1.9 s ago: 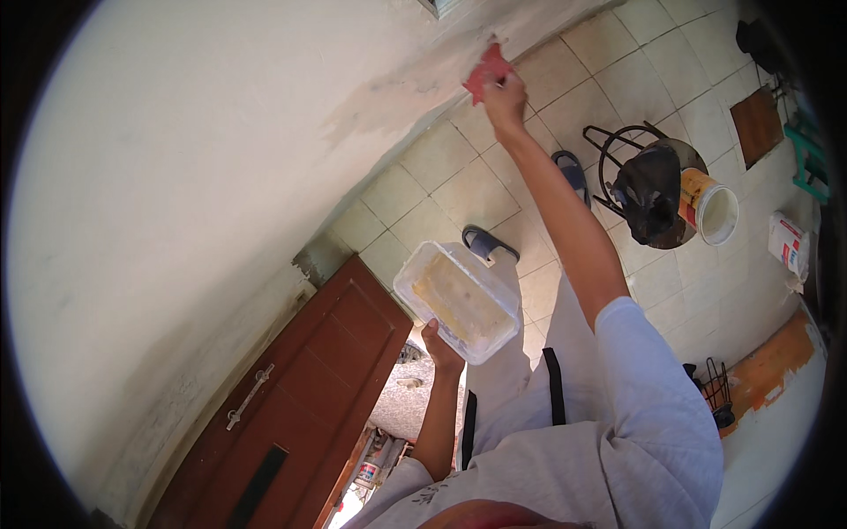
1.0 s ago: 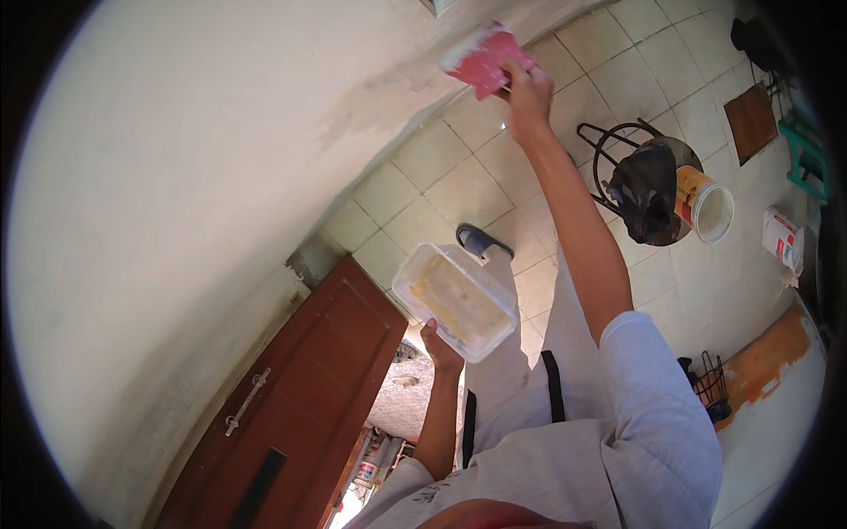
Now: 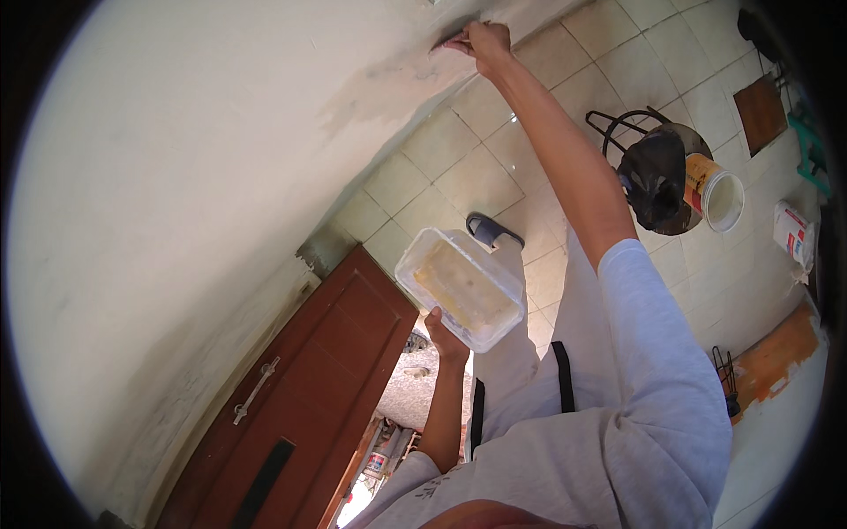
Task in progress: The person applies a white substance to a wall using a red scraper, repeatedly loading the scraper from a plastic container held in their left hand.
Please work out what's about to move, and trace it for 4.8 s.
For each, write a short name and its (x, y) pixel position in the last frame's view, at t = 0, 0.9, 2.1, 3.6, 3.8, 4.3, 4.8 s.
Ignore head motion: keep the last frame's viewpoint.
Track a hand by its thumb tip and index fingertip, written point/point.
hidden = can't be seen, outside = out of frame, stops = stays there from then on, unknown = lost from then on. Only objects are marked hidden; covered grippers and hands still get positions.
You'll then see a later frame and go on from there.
red plastic scraper: (454, 42) (448, 45) (419, 64) (465, 51) (470, 67) (485, 64) (435, 68)
right hand: (463, 33)/(457, 34) (472, 48)/(466, 42) (439, 67)/(431, 60) (492, 55)/(481, 51) (482, 52)/(470, 52) (493, 59)/(487, 61) (464, 57)/(448, 58)

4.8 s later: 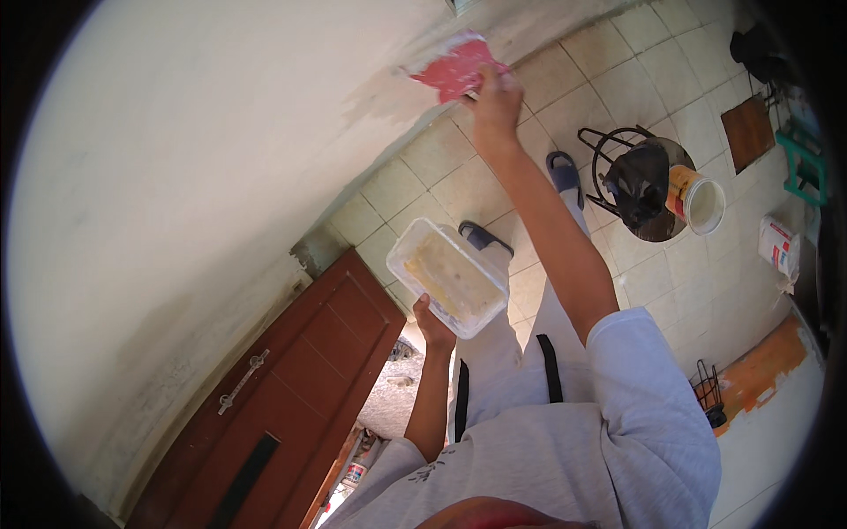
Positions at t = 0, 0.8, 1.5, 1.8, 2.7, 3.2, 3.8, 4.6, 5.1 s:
red plastic scraper: (457, 69) (468, 72) (502, 111) (516, 73) (519, 80) (500, 67) (480, 78) (507, 66) (479, 72)
clear rectangular plastic container: (447, 278) (453, 275) (459, 263) (477, 261) (466, 258) (465, 264) (459, 269) stops
left hand: (424, 295)/(437, 273) (428, 293)/(439, 272) (437, 278)/(445, 260) (457, 275)/(461, 261) (445, 272)/(453, 258) (445, 275)/(452, 263) (439, 281)/(447, 268) stops
right hand: (483, 62)/(469, 62) (479, 70)/(469, 71) (514, 114)/(511, 108) (515, 76)/(515, 73) (521, 77)/(519, 74) (515, 63)/(507, 63) (483, 80)/(484, 78) (515, 64)/(507, 62) (485, 72)/(484, 69)

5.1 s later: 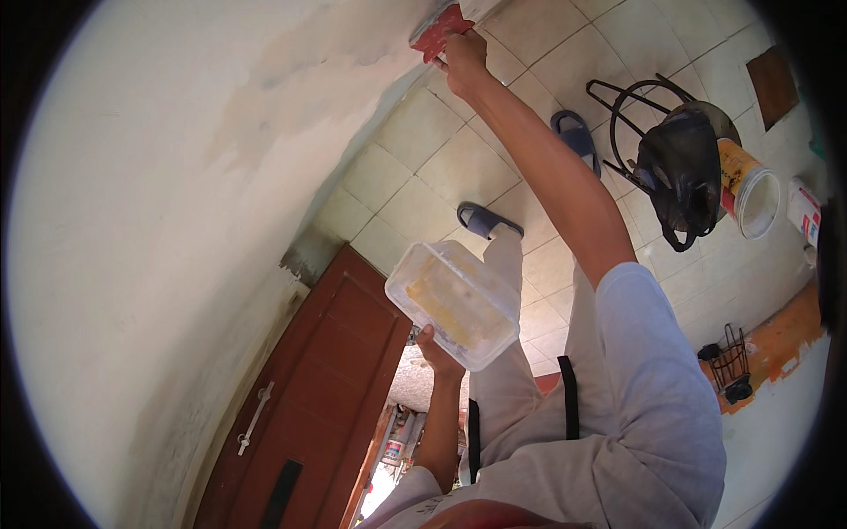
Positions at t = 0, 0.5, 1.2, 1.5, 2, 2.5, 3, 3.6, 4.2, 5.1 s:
red plastic scraper: (441, 30) (456, 14) (432, 38) (431, 39) outside outside (315, 508) outside (310, 528) (332, 510)
clear rectangular plastic container: (453, 303) (465, 294) (455, 302) (447, 315) (391, 376) (333, 524) (341, 506) (332, 511) (344, 522) (359, 513)
left hand: (429, 327)/(439, 297) (441, 318)/(449, 291) (430, 326)/(441, 296) (420, 346)/(430, 307) (354, 418)/(358, 351) outside/(265, 474) (356, 516)/(268, 453) (357, 528)/(269, 455) outside/(274, 458) outside/(285, 445)
right hand: (449, 30)/(448, 26) (467, 9)/(458, 10) (438, 39)/(436, 36) (464, 45)/(458, 42) outside outside (343, 523)/(322, 508) outside outside/(313, 525) (346, 522)/(323, 505)

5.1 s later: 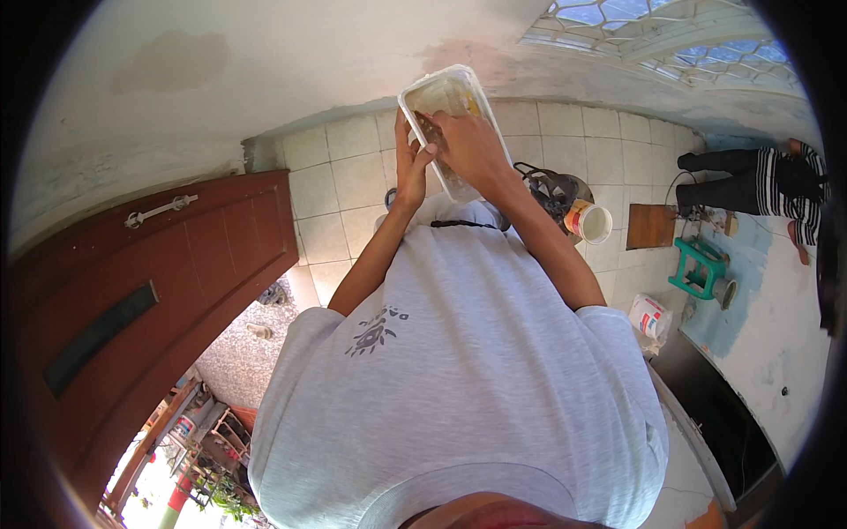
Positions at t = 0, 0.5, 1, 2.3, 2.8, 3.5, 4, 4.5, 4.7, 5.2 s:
red plastic scraper: (431, 131) (424, 127) (416, 132) (424, 133) (438, 136) (448, 155) (476, 130) (524, 158) (544, 167) (564, 158)
clear rectangular plastic container: (454, 132) (451, 133) (446, 137) (432, 135) (427, 139) (443, 138) (447, 135) (463, 148) (495, 154) (546, 149)
left hand: (435, 146)/(408, 107) (434, 148)/(395, 107) (427, 156)/(398, 113) (417, 155)/(377, 121) (415, 156)/(384, 124) (423, 153)/(388, 121) (435, 148)/(397, 119) (444, 151)/(440, 131) (480, 154)/(462, 128) (539, 157)/(506, 120)
right hand: (440, 136)/(438, 121) (436, 140)/(433, 120) (427, 140)/(417, 121) (424, 139)/(431, 135) (446, 139)/(453, 125) (460, 158)/(468, 154) (491, 143)/(497, 142) (549, 164)/(540, 152) (558, 171)/(557, 166) (570, 167)/(574, 166)

